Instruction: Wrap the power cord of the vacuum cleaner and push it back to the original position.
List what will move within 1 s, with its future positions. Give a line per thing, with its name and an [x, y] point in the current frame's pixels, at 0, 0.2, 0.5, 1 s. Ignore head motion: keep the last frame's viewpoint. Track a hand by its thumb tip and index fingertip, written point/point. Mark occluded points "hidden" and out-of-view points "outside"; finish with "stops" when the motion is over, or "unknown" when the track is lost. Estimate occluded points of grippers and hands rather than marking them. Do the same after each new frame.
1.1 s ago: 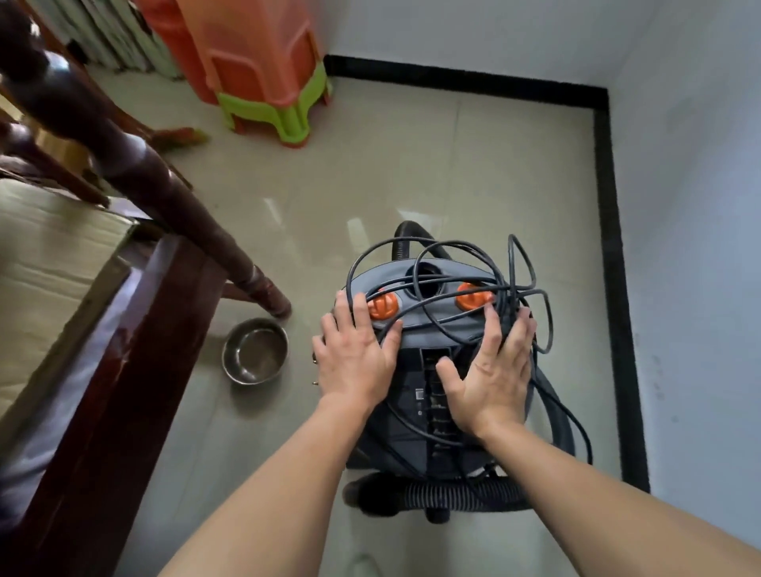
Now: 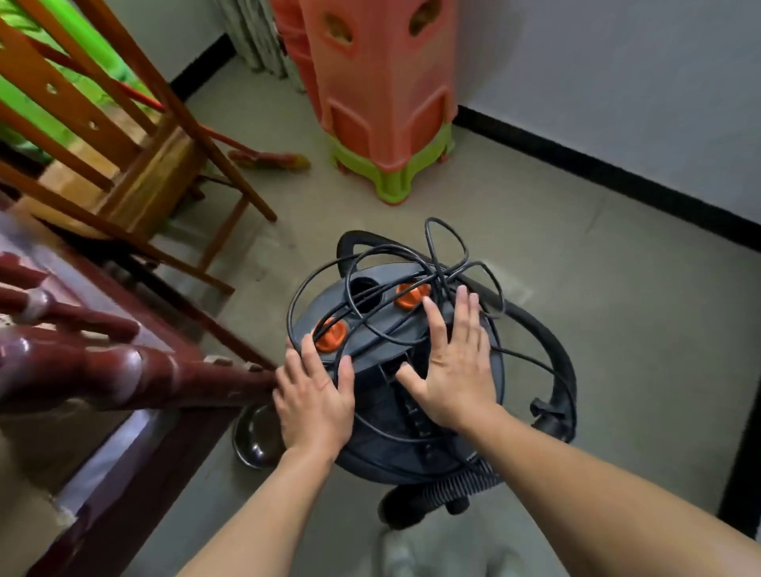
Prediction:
grey and black vacuum cleaner: [398, 371] [357, 322] [308, 249] [241, 198]
left hand: [346, 357]/[305, 339] [307, 312]/[270, 304] [261, 241]/[227, 234] [194, 207]/[161, 217]
right hand: [399, 366]/[431, 295] [359, 315]/[384, 250] [305, 238]/[331, 186] [233, 192]/[242, 139]

